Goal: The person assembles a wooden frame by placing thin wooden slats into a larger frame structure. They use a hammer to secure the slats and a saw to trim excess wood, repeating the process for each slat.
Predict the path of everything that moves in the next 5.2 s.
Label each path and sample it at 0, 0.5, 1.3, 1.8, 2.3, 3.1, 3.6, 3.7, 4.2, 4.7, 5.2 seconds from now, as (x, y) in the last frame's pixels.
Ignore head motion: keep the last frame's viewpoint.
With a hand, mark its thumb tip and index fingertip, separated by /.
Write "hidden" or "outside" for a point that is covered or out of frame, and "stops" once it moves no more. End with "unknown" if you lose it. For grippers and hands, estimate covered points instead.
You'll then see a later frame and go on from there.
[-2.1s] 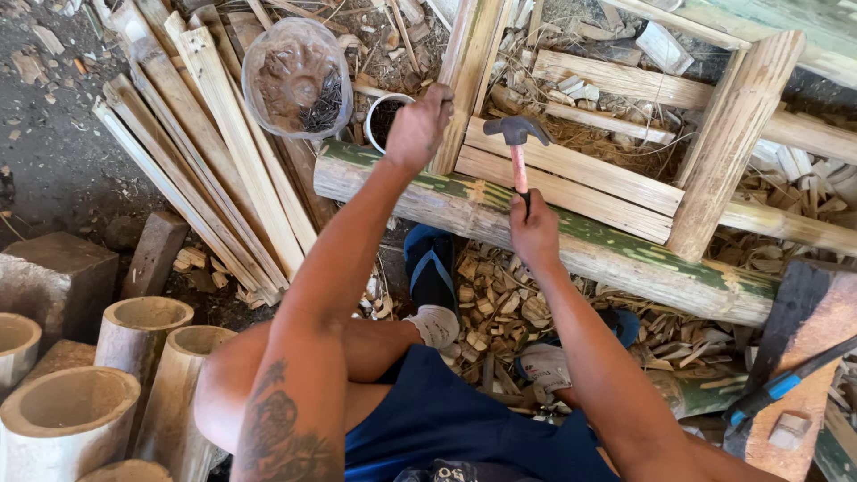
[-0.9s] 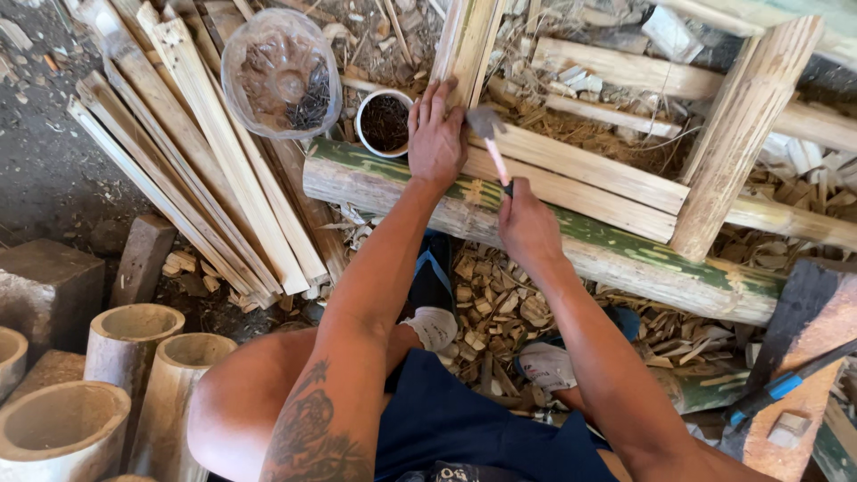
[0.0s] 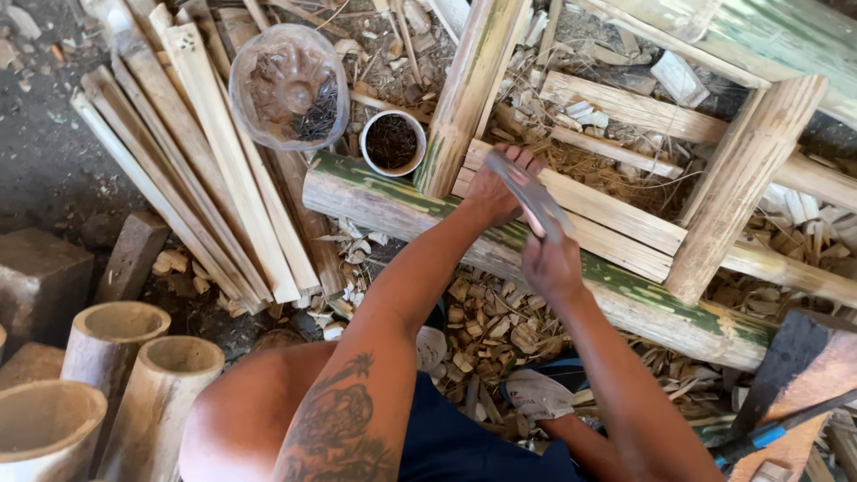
claw hammer: (530, 208) (512, 159) (503, 204) (520, 228) stops
machete with blue-taped handle: (797, 420) (797, 420) (797, 420) (797, 420) (797, 420) (797, 420) (797, 420) (797, 420) (797, 420) (846, 393) (842, 347)
pale bamboo slat: (236, 163) (236, 163) (236, 163) (208, 148) (179, 145) (619, 187) (615, 177) (613, 176) (615, 179) (623, 178) (708, 253)
left hand: (519, 191)/(530, 172) (532, 185)/(544, 150) (376, 141)/(387, 124) (240, 204)/(197, 197) (76, 97)/(117, 58) (614, 202)/(645, 169) (646, 210)/(674, 171) (672, 223)/(704, 184) (699, 233)/(700, 194) (712, 237)/(707, 200) (808, 344)/(814, 299)
right hand: (532, 218)/(533, 193) (526, 202)/(540, 191) (518, 240)/(525, 225) (361, 254)/(358, 243) (405, 237)/(400, 227) (750, 244)/(746, 248) (725, 239)/(732, 239) (727, 238)/(734, 240) (736, 234)/(739, 239) (777, 407)/(818, 431) (793, 419)/(825, 420)

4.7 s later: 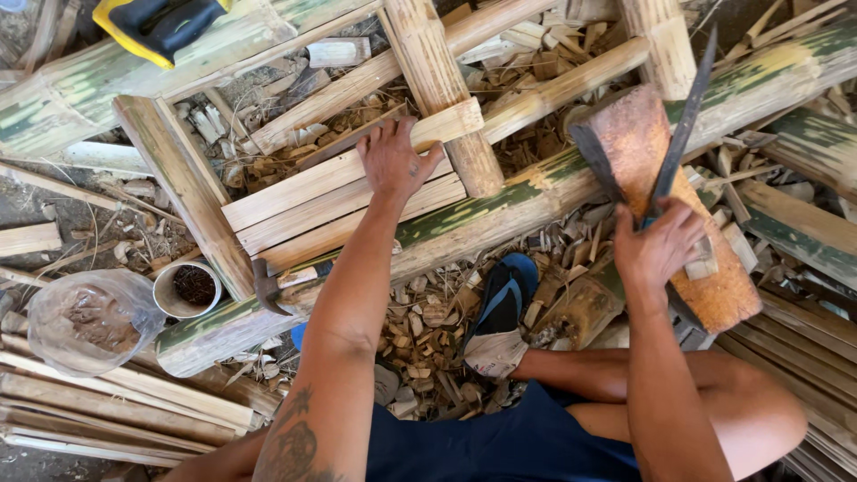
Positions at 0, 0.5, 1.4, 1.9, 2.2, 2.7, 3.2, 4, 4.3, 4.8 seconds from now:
machete with blue-taped handle: (679, 141) (613, 114) (577, 87) (641, 142) (692, 96) (635, 102) (711, 116) (652, 124) (656, 130) (692, 179)
pale bamboo slat: (352, 166) (468, 155) (516, 157) (609, 170) (669, 129) (598, 171) (660, 163) (536, 133) (358, 183) (330, 184)
left hand: (439, 148)/(412, 124) (579, 153)/(554, 114) (485, 197)/(483, 148) (565, 224)/(558, 198) (562, 221)/(565, 187) (535, 233)/(541, 206) (544, 222)/(563, 183) (512, 193)/(486, 176) (374, 192)/(353, 166) (336, 188)/(324, 166)
right hand: (623, 213)/(664, 204) (629, 218)/(653, 194) (608, 196)/(635, 176) (664, 186)/(678, 186) (675, 179)/(691, 180) (651, 186)/(675, 184) (665, 195)/(683, 200) (642, 201)/(672, 186) (587, 192)/(613, 166) (423, 157)/(419, 137)

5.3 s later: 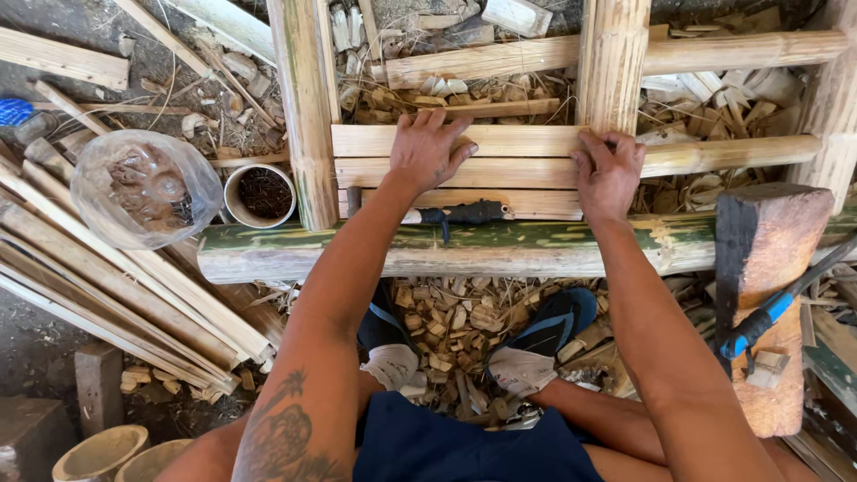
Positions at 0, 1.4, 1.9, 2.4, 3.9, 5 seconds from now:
claw hammer: (426, 216) (413, 228) (410, 223) (452, 231) (642, 212) (631, 197)
left hand: (473, 146)/(465, 118) (279, 197)/(282, 199) (273, 197)/(278, 198) (296, 174)/(298, 163) (554, 157)/(540, 122) (562, 156)/(543, 125)
right hand: (574, 154)/(582, 135) (413, 235)/(425, 218) (410, 234)/(425, 217) (454, 235)/(468, 216) (631, 248)/(641, 239) (624, 229)/(626, 220)

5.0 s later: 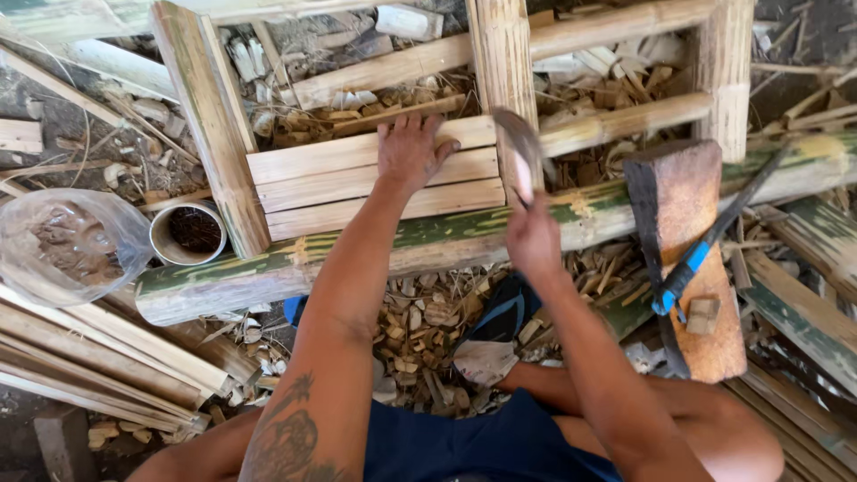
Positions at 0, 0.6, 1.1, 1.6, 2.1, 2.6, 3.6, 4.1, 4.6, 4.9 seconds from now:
claw hammer: (522, 171) (326, 208) (325, 206) (341, 195) (339, 186) (318, 181) (306, 186) (338, 176) (348, 230) (348, 230)
left hand: (455, 146)/(436, 123) (201, 235)/(188, 216) (223, 236)/(228, 239) (206, 198)/(201, 189) (242, 189)/(238, 186) (242, 192)/(239, 181) (314, 233)/(292, 189) (319, 251)/(302, 213) (41, 346)/(42, 341) (88, 377)/(75, 394)
right hand: (521, 201)/(525, 194) (329, 251)/(342, 241) (307, 256)/(322, 252) (318, 246)/(331, 243) (311, 238)/(318, 232) (304, 230)/(314, 228) (297, 231)/(308, 222) (322, 226)/(334, 222) (195, 328)/(192, 315) (106, 419)/(109, 408)

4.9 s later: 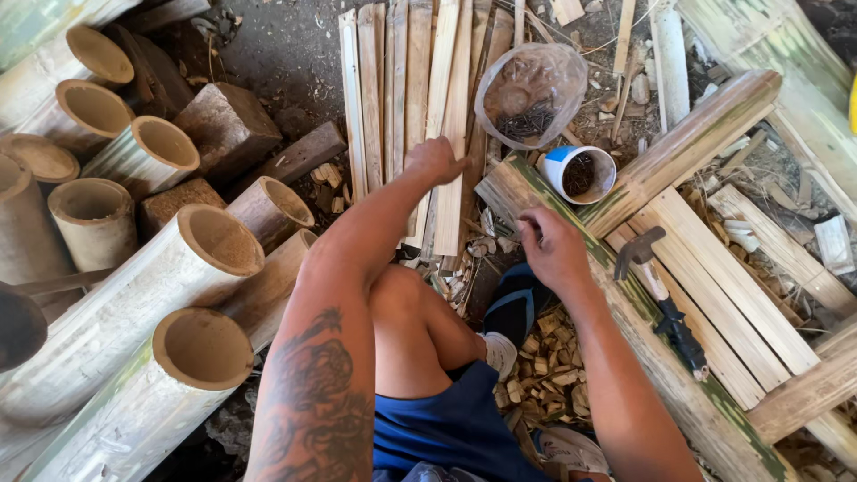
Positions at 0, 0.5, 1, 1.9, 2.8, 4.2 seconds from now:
pale bamboo slat: (418, 94) (418, 94) (418, 98) (846, 320) outside outside
left hand: (469, 163)/(441, 155) (431, 141)/(441, 144) (432, 151)/(404, 118) (807, 328)/outside (856, 351)/outside outside
right hand: (520, 226)/(522, 220) (511, 231)/(512, 225) (509, 242)/(508, 237) outside outside outside

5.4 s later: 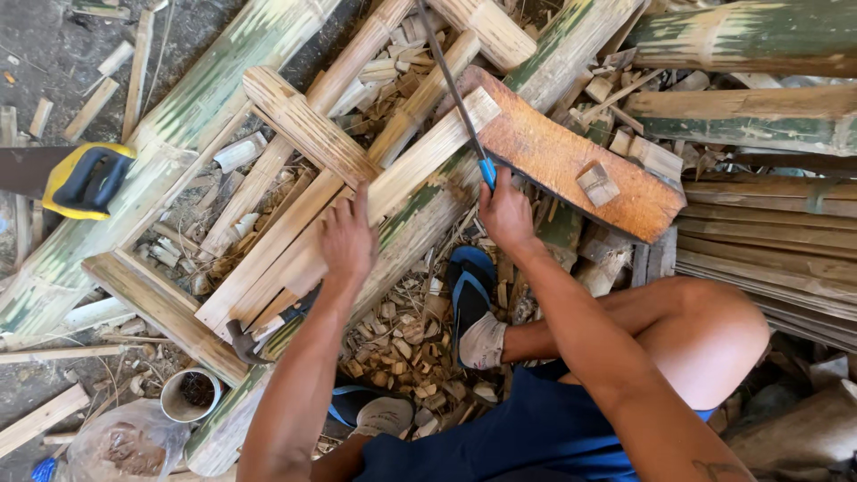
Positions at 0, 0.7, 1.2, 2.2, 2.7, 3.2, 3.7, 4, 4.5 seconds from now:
machete with blue-taped handle: (454, 91) (496, 118) (529, 90) (520, 100) (554, 79) (506, 92) (483, 150) stops
pale bamboo slat: (395, 185) (474, 208) (493, 160) (481, 163) (516, 147) (474, 180) (249, 264) (205, 272) (223, 260)
left hand: (378, 224)/(361, 179) (450, 265)/(445, 242) (449, 259)/(446, 229) (457, 249)/(454, 229) (442, 236)/(442, 196) (445, 241)/(443, 210) (262, 266)/(232, 250) (218, 273)/(191, 256) (227, 265)/(207, 248)
right hand: (484, 179)/(498, 166) (510, 181)/(530, 170) (524, 172)/(537, 165) (523, 157)/(543, 147) (528, 167)/(546, 163) (512, 186)/(531, 183) (390, 190)/(381, 167) (301, 230)/(283, 204) (303, 236)/(283, 207)

